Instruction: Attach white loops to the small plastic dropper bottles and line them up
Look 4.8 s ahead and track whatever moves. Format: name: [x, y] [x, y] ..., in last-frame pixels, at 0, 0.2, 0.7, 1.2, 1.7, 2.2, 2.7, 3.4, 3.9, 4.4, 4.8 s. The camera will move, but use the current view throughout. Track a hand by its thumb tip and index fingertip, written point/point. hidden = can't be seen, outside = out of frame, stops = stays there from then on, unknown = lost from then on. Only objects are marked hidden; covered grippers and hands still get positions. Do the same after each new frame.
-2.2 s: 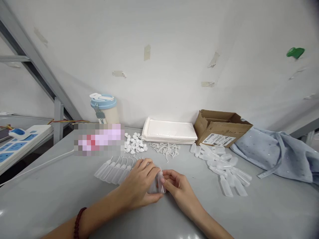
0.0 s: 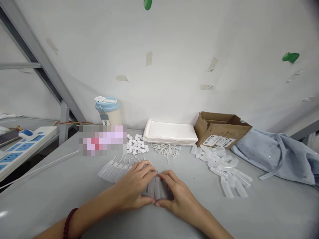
translucent dropper bottle: [226, 187] [226, 187] [226, 187] [226, 187] [226, 187] [228, 188] [202, 172] [175, 172] [174, 177] [172, 181] [165, 185]
white loop with cap: hidden hidden hidden hidden hidden hidden [171, 151] [167, 165] [173, 161] [173, 163] [163, 166]
left hand: [153, 202]/[159, 177] [152, 196]/[158, 177] [153, 190]/[156, 177] [151, 196]/[157, 175] [144, 191]/[148, 161] [163, 160]/[168, 156] [171, 153]/[173, 155] [168, 159]/[167, 168] [170, 173]/[175, 167] [173, 192]/[178, 177] [166, 196]/[167, 183]
right hand: [157, 204]/[154, 177] [158, 199]/[154, 176] [157, 193]/[157, 177] [153, 200]/[157, 176] [162, 198]/[165, 166] [224, 181]/[228, 183] [200, 174]/[199, 174] [175, 175]/[170, 166] [173, 175]/[169, 168] [173, 177]/[166, 173] [171, 183]/[167, 180]

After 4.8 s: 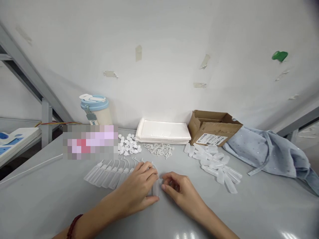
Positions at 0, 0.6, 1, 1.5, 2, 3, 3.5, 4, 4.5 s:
translucent dropper bottle: [191, 151] [191, 151] [191, 151] [191, 151] [192, 153] [192, 155] [179, 162] [167, 179] [165, 182]
white loop with cap: hidden hidden hidden hidden hidden [143, 152] [154, 162] [159, 177] [158, 176]
left hand: [158, 198]/[159, 185] [153, 197]/[158, 185] [153, 195]/[158, 185] [158, 192]/[157, 177] [144, 144]/[150, 150] [145, 153]/[142, 151] [154, 163]/[156, 163] [161, 175]/[164, 174] [160, 175]/[163, 177]
right hand: [163, 185]/[160, 182] [161, 195]/[157, 184] [162, 194]/[158, 183] [169, 181]/[166, 171] [195, 156]/[190, 151] [200, 159]/[189, 151] [184, 165]/[177, 159] [169, 185]/[165, 175] [167, 188]/[163, 177]

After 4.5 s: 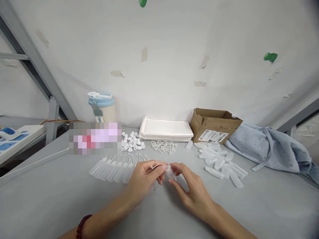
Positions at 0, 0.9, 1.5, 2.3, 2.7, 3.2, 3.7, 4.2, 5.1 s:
translucent dropper bottle: [171, 175] [171, 175] [172, 181] [167, 179] [167, 181] [166, 180] stops
white loop with cap: [164, 167] [166, 164] [174, 162] [169, 160] [166, 161] stops
left hand: [167, 165]/[170, 168] [167, 172]/[172, 169] [176, 194]/[176, 176] [167, 190]/[170, 176] [167, 190]/[170, 175] [168, 190]/[171, 174] [170, 192]/[170, 172] [167, 189]/[171, 172] [167, 190]/[170, 169]
right hand: [174, 180]/[169, 167] [172, 180]/[168, 167] [170, 177]/[173, 173] [171, 174]/[169, 173] [171, 175]/[169, 171] [171, 174]/[169, 169] [174, 173]/[171, 168] [174, 174]/[171, 169] [175, 172]/[173, 166]

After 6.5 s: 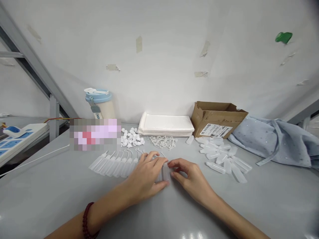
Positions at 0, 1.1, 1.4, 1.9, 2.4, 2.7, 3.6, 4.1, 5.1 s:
translucent dropper bottle: [216, 167] [216, 167] [216, 167] [216, 167] [216, 167] [213, 167] [177, 170] [178, 172] [176, 174]
white loop with cap: hidden hidden hidden hidden hidden hidden [169, 157] [172, 130] [168, 157]
left hand: [166, 181]/[169, 164] [162, 181]/[169, 163] [162, 182]/[170, 165] [163, 158]/[165, 154] [164, 143]/[163, 145] [165, 142]/[166, 146] [166, 159]/[171, 160] [173, 131]/[173, 136] [165, 171]/[177, 170]
right hand: [174, 172]/[168, 168] [173, 177]/[167, 172] [174, 176]/[168, 170] [197, 155]/[193, 152] [223, 167]/[218, 164] [219, 168]/[214, 169] [179, 173]/[173, 167] [179, 177]/[173, 170] [179, 180]/[174, 165]

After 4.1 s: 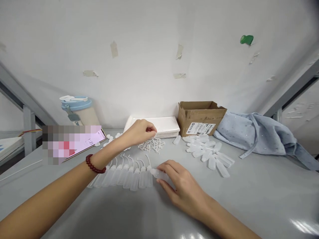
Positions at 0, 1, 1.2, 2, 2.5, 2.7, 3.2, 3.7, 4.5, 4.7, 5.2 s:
translucent dropper bottle: [159, 175] [153, 177] [150, 176] [152, 175] [153, 178] [156, 174] [155, 185] [158, 179] [156, 176] stops
white loop with cap: [155, 133] [152, 162] [154, 164] [161, 159] [162, 158] [162, 157] [161, 160] [160, 162] [153, 158] stops
left hand: [155, 134]/[157, 138] [143, 176]/[153, 173] [144, 175]/[152, 174] [150, 182]/[154, 167] [151, 182]/[157, 169] [154, 189]/[158, 172] [152, 190]/[158, 175] [157, 183]/[163, 172] [155, 184]/[158, 172] stops
right hand: [161, 180]/[156, 173] [159, 183]/[153, 169] [159, 184]/[151, 169] [154, 176]/[156, 170] [156, 175]/[154, 169] [154, 179]/[156, 168] [159, 173]/[155, 164] [156, 172]/[161, 163] [160, 175]/[159, 166] stops

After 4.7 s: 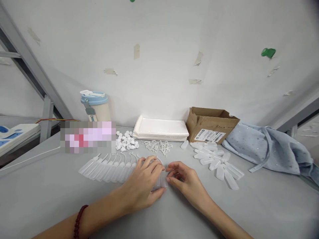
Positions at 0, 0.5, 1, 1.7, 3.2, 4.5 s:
translucent dropper bottle: [184, 145] [184, 145] [185, 147] [188, 148] [179, 159] [179, 166]
white loop with cap: hidden hidden hidden hidden [167, 150] [180, 149]
left hand: [162, 186]/[166, 173] [162, 188]/[168, 174] [158, 164]/[162, 160] [173, 148]/[173, 151] [169, 153]/[161, 159] [174, 162]/[180, 147]
right hand: [168, 177]/[167, 169] [168, 179]/[166, 168] [188, 150]/[184, 145] [191, 153]/[184, 152] [179, 163]/[174, 153] [177, 159]/[177, 155]

